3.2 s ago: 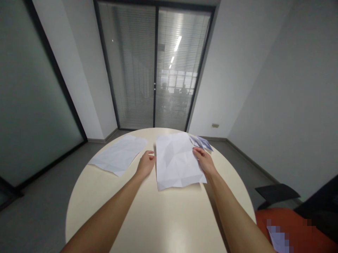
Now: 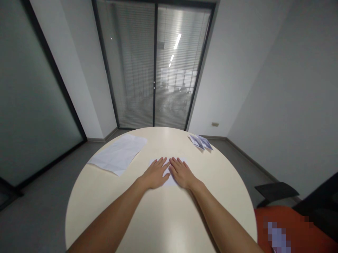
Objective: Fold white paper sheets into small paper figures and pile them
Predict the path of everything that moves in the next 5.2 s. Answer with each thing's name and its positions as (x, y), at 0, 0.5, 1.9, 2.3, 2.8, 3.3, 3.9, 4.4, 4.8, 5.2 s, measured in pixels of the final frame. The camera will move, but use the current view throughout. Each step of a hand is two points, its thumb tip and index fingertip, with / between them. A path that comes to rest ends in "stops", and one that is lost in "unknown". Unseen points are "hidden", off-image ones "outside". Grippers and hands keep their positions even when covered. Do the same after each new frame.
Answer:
white paper sheet: (170, 174) (168, 171) (167, 167) (168, 168) (170, 168) (170, 165) (166, 162) (166, 159) stops
left hand: (169, 174)/(171, 163) (164, 167)/(164, 157) (159, 163)/(159, 153) (164, 164)/(162, 157) (166, 166)/(164, 159) (168, 169)/(168, 161) (164, 166)/(166, 163) (168, 172)/(168, 171) (165, 165)/(166, 169) (164, 165)/(164, 166)
right hand: (170, 167)/(170, 160) (170, 166)/(177, 157) (169, 169)/(176, 158) (169, 173)/(171, 160) (175, 169)/(175, 160) (176, 167)/(173, 162) (175, 170)/(171, 166) (179, 164)/(180, 172) (180, 161)/(184, 171) (180, 162)/(181, 168)

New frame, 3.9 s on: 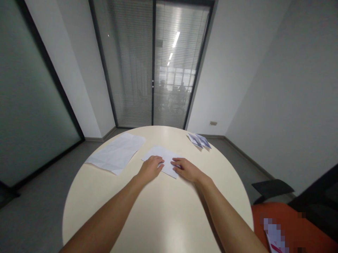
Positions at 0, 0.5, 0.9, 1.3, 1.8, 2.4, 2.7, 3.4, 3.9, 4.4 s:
white paper sheet: (165, 160) (164, 158) (164, 156) (165, 157) (164, 157) (164, 156) (164, 154) (166, 152) (166, 159) (168, 164)
left hand: (162, 164)/(165, 162) (166, 171)/(166, 170) (164, 164)/(164, 168) (162, 164)/(162, 165) (162, 164)/(162, 165) (164, 164)/(164, 165) (163, 161)/(165, 161) (161, 159)/(166, 158) (161, 173)/(165, 172) (166, 174)/(168, 162)
right hand: (173, 168)/(169, 164) (178, 162)/(178, 171) (179, 159)/(182, 169) (178, 161)/(179, 166) (178, 163)/(180, 166) (177, 165)/(178, 166) (178, 164)/(177, 163) (183, 157)/(178, 156) (182, 166)/(177, 167) (180, 164)/(171, 162)

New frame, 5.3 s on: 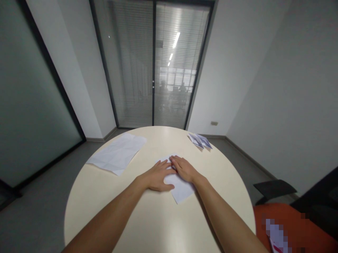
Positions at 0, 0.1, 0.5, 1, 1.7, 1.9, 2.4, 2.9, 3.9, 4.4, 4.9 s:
white paper sheet: (177, 181) (177, 181) (178, 179) (170, 170) (168, 164) (168, 163) (166, 160) stops
left hand: (172, 188)/(178, 174) (173, 190)/(178, 174) (174, 189)/(177, 171) (172, 179)/(171, 163) (170, 173)/(165, 159) (168, 170)/(164, 159) (166, 170)/(167, 165) (168, 173)/(167, 168) (165, 163)/(165, 165) (162, 163)/(162, 165) (166, 167)/(168, 164)
right hand: (173, 161)/(169, 159) (174, 162)/(171, 158) (177, 161)/(176, 155) (174, 165)/(175, 157) (177, 165)/(178, 157) (181, 164)/(177, 158) (179, 167)/(174, 163) (180, 167)/(177, 166) (179, 163)/(180, 167) (180, 161)/(181, 164) (181, 161)/(181, 160)

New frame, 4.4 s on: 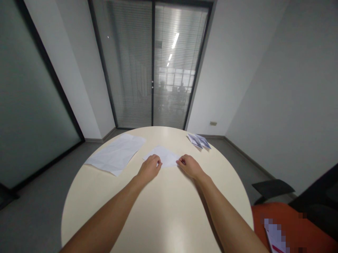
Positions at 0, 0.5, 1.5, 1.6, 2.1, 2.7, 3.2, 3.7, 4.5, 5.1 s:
white paper sheet: (165, 157) (166, 158) (169, 161) (170, 162) (169, 163) (170, 162) (169, 163) (170, 162) (168, 161) (167, 161)
left hand: (160, 163)/(160, 164) (164, 166)/(167, 163) (166, 170)/(170, 164) (166, 170)/(170, 163) (163, 167)/(170, 160) (166, 168)/(170, 164) (169, 175)/(172, 167) (169, 176)/(172, 165) (168, 178)/(171, 167) (165, 174)/(168, 172)
right hand: (178, 160)/(179, 164) (179, 160)/(179, 159) (171, 167)/(174, 157) (174, 165)/(176, 156) (167, 173)/(172, 158) (172, 167)/(176, 158) (178, 163)/(177, 157) (176, 165)/(177, 156) (174, 166)/(170, 161) (174, 167)/(172, 159)

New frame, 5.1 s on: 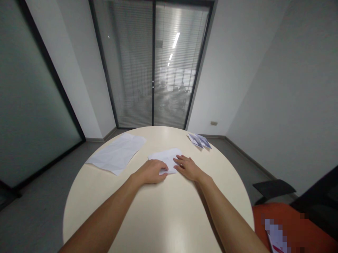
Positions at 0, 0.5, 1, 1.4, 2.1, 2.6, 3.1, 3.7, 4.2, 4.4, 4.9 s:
white paper sheet: (167, 160) (168, 162) (167, 162) (167, 162) (166, 162) (166, 162) (165, 161) (164, 161) (164, 161) (165, 162) (168, 172)
left hand: (166, 174)/(169, 171) (165, 166)/(167, 161) (163, 168)/(166, 154) (163, 168)/(165, 157) (167, 170)/(166, 163) (167, 169)/(160, 157) (164, 167)/(158, 158) (159, 164)/(154, 156) (166, 168)/(162, 163) (162, 165)/(159, 159) (166, 171)/(164, 159)
right hand: (175, 167)/(173, 159) (174, 170)/(171, 166) (174, 171)/(171, 165) (174, 170)/(172, 166) (171, 175)/(170, 162) (171, 176)/(171, 162) (168, 173)/(170, 161) (172, 170)/(170, 162) (172, 169)/(171, 162) (173, 168)/(171, 165) (174, 169)/(170, 168)

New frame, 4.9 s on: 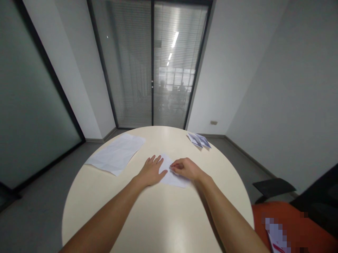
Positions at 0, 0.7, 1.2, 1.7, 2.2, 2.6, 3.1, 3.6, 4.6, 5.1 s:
white paper sheet: (168, 172) (170, 179) (169, 177) (172, 172) (178, 176) (178, 176) (174, 170) (171, 165) stops
left hand: (166, 171)/(164, 160) (168, 170)/(171, 172) (174, 184)/(173, 171) (170, 183)/(175, 171) (169, 187)/(178, 178) (173, 188)/(178, 177) (170, 180)/(173, 170) (166, 174)/(167, 165) stops
right hand: (174, 169)/(170, 168) (178, 164)/(175, 162) (178, 166)/(173, 166) (176, 164)/(172, 164) (178, 165)/(170, 160) (178, 165)/(170, 159) (179, 164)/(173, 161) (181, 164)/(177, 163) (177, 164)/(178, 167) (174, 171)/(173, 167)

